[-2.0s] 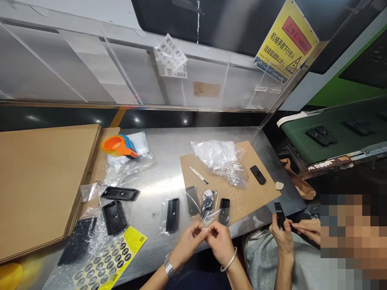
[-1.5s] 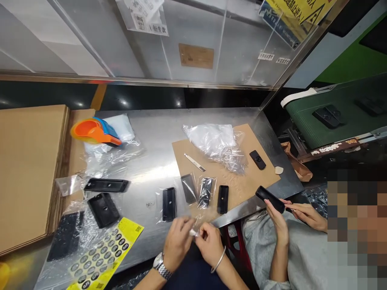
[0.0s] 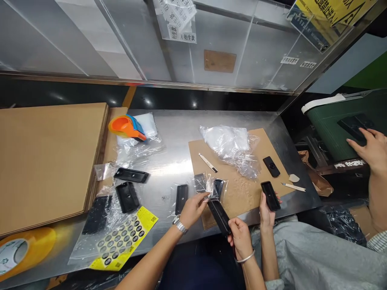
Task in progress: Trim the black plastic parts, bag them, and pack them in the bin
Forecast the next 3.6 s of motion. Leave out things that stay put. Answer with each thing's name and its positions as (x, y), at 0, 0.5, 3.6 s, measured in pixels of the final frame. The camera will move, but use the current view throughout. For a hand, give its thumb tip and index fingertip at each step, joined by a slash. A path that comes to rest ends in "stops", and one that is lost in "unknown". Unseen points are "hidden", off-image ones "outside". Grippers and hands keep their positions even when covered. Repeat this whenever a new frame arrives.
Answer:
small clear plastic bag: (210, 192) (216, 209) hidden
left hand: (207, 200)/(211, 194) (211, 215)/(214, 208) unknown
right hand: (347, 140)/(330, 153) (231, 217)/(230, 213) outside/(161, 285)

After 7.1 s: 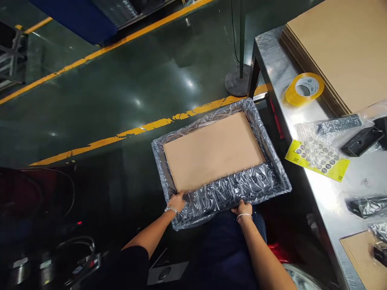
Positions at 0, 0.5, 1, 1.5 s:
bagged black plastic shell: (381, 254) (381, 254) (381, 254) (352, 235)
left hand: (186, 197)/(184, 191) (221, 201)/(225, 192) unknown
right hand: (240, 197)/(237, 198) (254, 205)/(253, 209) (314, 231)/(308, 227) outside

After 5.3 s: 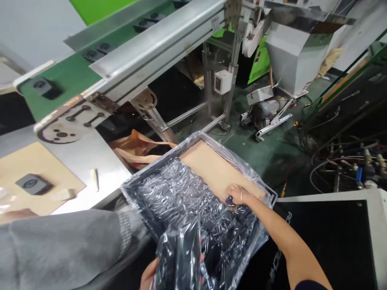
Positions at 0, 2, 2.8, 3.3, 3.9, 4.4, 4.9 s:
stack of bagged black shells: (180, 258) (201, 230) (199, 228) (199, 227) (198, 222) (200, 240) hidden
left hand: (171, 247)/(180, 244) (204, 219)/(202, 218) unknown
right hand: (227, 196)/(226, 193) (227, 204)/(217, 193) (236, 182)/(234, 178) (225, 196)/(218, 193) (216, 212)/(201, 199) (212, 234)/(193, 230) (227, 182)/(220, 183)

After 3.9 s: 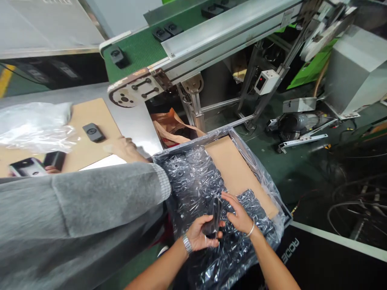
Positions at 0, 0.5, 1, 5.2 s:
stack of bagged black shells: (213, 217) (213, 236) hidden hidden
left hand: (213, 216)/(223, 221) (212, 239)/(224, 235) (205, 237)/(208, 230) unknown
right hand: (231, 215)/(221, 197) (223, 235)/(209, 224) (243, 186)/(236, 185) outside

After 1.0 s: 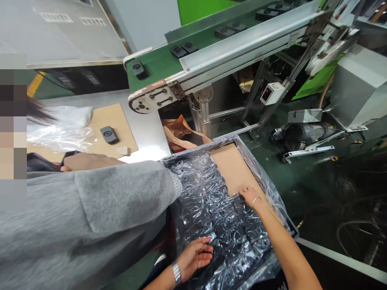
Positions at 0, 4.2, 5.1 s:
right hand: (247, 196)/(239, 194) (8, 62)/(18, 59) outside

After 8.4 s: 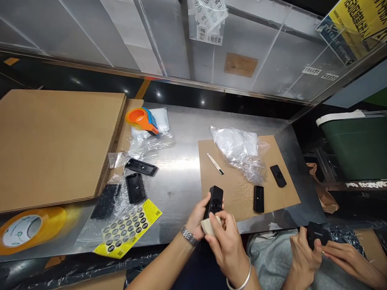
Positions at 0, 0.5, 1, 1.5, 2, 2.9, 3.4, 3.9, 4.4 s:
black plastic shell: (213, 207) (210, 205) (218, 216) (208, 207) (207, 196) (199, 193) stops
black plastic shell: (278, 176) (278, 176) (278, 176) (278, 176) (277, 175) (241, 191) (227, 216) (227, 221) (221, 223)
small beige eraser block: (209, 226) (210, 227) (224, 192) (225, 215) (282, 177) (250, 198) (252, 215) (260, 218) (249, 238)
left hand: (214, 193)/(224, 202) (210, 188)/(210, 182) (222, 198)/(222, 196) (214, 190)/(223, 189) (209, 182)/(206, 178) (240, 189)/(237, 174) (237, 227)/(248, 207) (241, 230)/(245, 218) (225, 195)/(236, 194)
right hand: (213, 231)/(211, 210) (213, 237)/(212, 215) (226, 197)/(222, 188) (222, 225)/(227, 208) (279, 176)/(282, 177) (237, 199)/(239, 190) (238, 226)/(241, 205) (247, 229)/(245, 206) (238, 253)/(242, 227)

